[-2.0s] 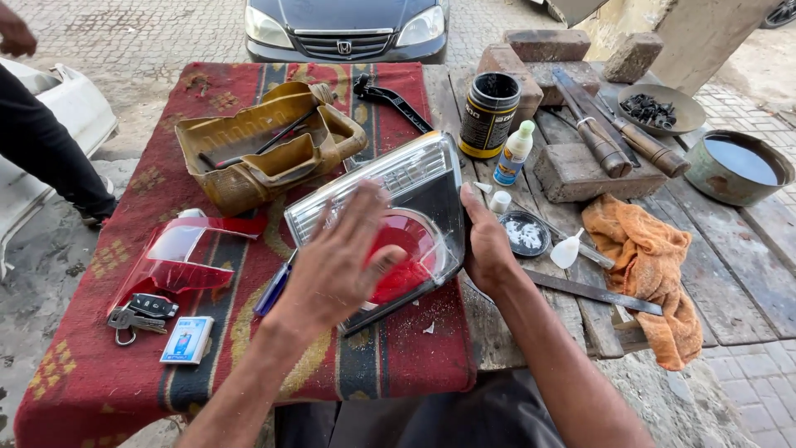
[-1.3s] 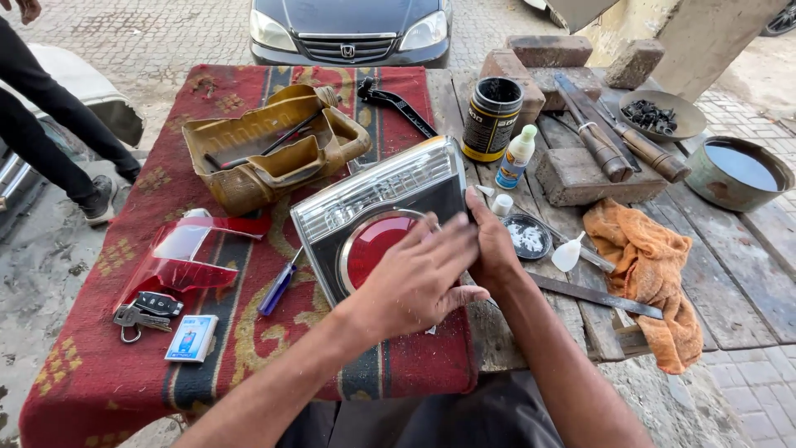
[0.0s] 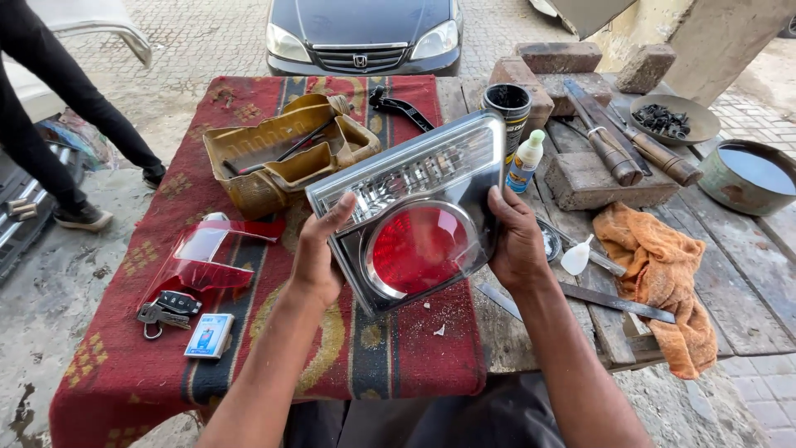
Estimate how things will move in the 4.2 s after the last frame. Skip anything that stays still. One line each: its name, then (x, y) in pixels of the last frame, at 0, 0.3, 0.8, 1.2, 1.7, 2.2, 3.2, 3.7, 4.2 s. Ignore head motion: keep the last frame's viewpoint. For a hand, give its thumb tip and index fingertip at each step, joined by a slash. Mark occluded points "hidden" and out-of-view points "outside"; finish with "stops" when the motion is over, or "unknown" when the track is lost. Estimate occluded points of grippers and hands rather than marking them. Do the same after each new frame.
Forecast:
car tail light with round red lens: (413, 214) (436, 191) (431, 193) (429, 195) (428, 194) (417, 204) (414, 211) (412, 216) (411, 218)
left hand: (352, 193)/(319, 206) (355, 179)/(359, 173) (354, 189)/(351, 194) (359, 184)/(359, 189) (359, 182)/(362, 187) (361, 188)/(364, 176) (366, 177)/(367, 176) (371, 172)/(370, 176) (369, 174)/(376, 180)
right hand: (491, 192)/(484, 180) (540, 172)/(505, 165) (539, 173)/(504, 168) (533, 173)/(499, 170) (535, 177)/(503, 170) (521, 180)/(492, 182) (510, 189)/(488, 190) (502, 191)/(483, 193) (493, 193)/(487, 204)

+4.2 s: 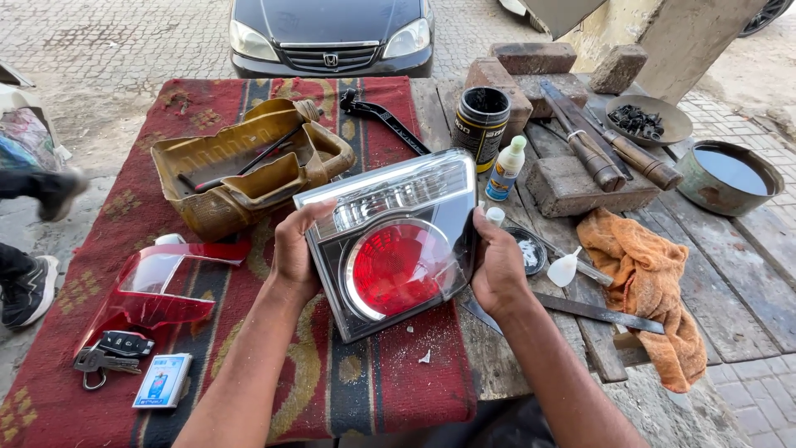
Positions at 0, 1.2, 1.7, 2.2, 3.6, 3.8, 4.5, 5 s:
car tail light with round red lens: (392, 240) (389, 243) (389, 243) (390, 242) (388, 243) (389, 242) (376, 282) (383, 279)
small flat metal blade: (481, 315) (483, 316) (491, 319) (535, 306) (483, 311) (492, 282) (463, 227) (509, 261)
left hand: (343, 196)/(350, 201) (345, 198)/(356, 199) (344, 197)/(356, 197) (344, 197)/(356, 199) (344, 196)/(355, 200) (343, 199)/(353, 201) (363, 249)/(359, 240) (388, 239)/(368, 259)
right hand: (479, 209)/(472, 219) (490, 323)/(486, 296) (505, 333)/(505, 310) (526, 306)/(520, 300) (479, 310)/(476, 310) (489, 277)/(480, 283) (463, 213)/(460, 223) (513, 248)/(515, 250)

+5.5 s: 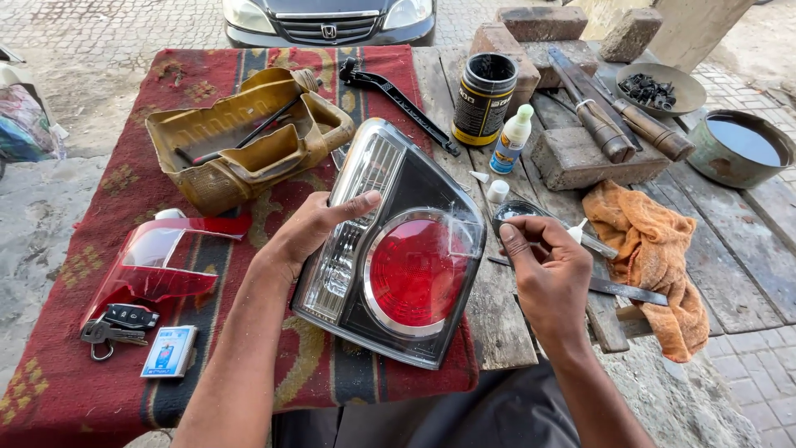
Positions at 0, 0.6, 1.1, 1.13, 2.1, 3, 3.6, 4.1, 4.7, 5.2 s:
small flat metal blade: (517, 236) (468, 230) (474, 224) (475, 222) (469, 258) (461, 259) (477, 236) (466, 253) (480, 225) (474, 241)
right hand: (503, 225)/(504, 224) (468, 229)/(461, 225) (472, 225)/(468, 222) (469, 229)/(464, 227) (461, 259)/(454, 254) (455, 259)/(447, 255) (475, 238)/(468, 238) (456, 253)/(451, 250) (473, 225)/(470, 223) (466, 239)/(461, 241)

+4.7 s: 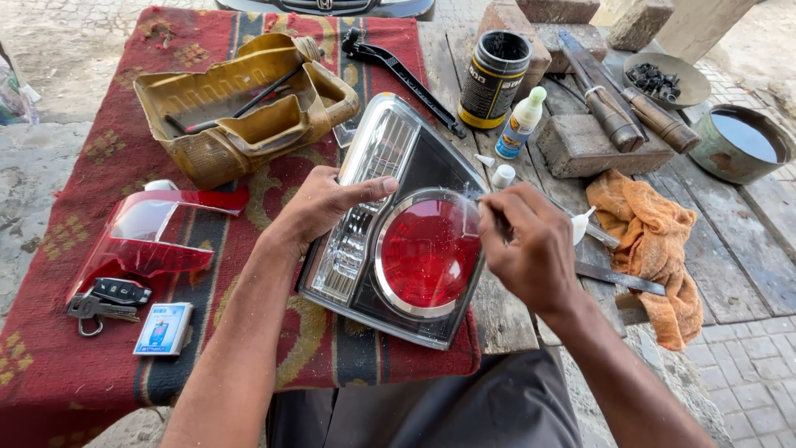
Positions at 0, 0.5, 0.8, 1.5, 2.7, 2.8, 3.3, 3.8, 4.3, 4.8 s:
small flat metal blade: (490, 210) (484, 226) (472, 244) (483, 245) (502, 238) (477, 249) (501, 249) (507, 241) (504, 235) (477, 218)
right hand: (484, 210)/(481, 208) (476, 225)/(470, 226) (472, 237)/(465, 235) (474, 242)/(467, 245) (495, 235)/(488, 231) (470, 255)/(464, 252) (490, 245)/(482, 242) (498, 235)/(494, 233) (497, 237)/(488, 236) (470, 222)/(463, 221)

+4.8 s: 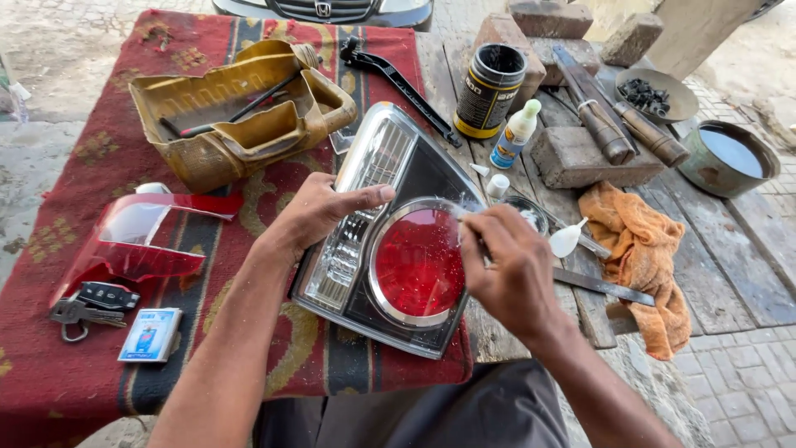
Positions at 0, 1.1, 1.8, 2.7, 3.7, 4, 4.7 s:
small flat metal blade: (471, 227) (463, 219) (467, 219) (467, 219) (489, 225) (484, 249) (479, 254)
right hand: (465, 230)/(458, 229) (457, 224)/(452, 226) (464, 224)/(455, 221) (461, 226)/(453, 224) (485, 227)/(481, 224) (477, 247)/(470, 247) (470, 251)/(462, 251)

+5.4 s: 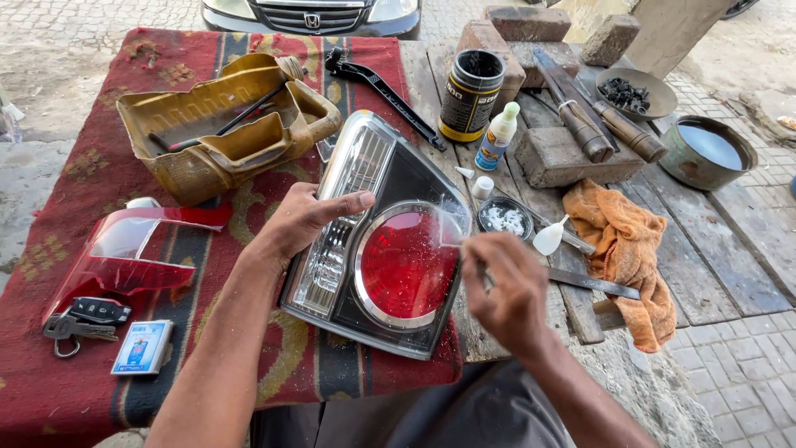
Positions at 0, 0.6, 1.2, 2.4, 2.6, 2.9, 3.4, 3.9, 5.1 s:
car tail light with round red lens: (377, 239) (379, 238) (379, 241) (387, 220) stops
small flat metal blade: (478, 261) (487, 246) (466, 245) (449, 191) (450, 172) (442, 188) (446, 188) (449, 172) (455, 181)
left hand: (388, 212)/(358, 231) (385, 210)/(352, 228) (382, 208)/(352, 228) (383, 176)/(348, 213) (380, 177)/(343, 214) (382, 170)/(342, 208) (385, 175)/(344, 212) stops
right hand: (467, 255)/(460, 250) (478, 244)/(469, 241) (460, 247)/(454, 243) (445, 192)/(441, 195) (457, 185)/(454, 187) (439, 194)/(435, 195) (447, 191)/(440, 191) (460, 180)/(452, 179) (451, 184)/(449, 185)

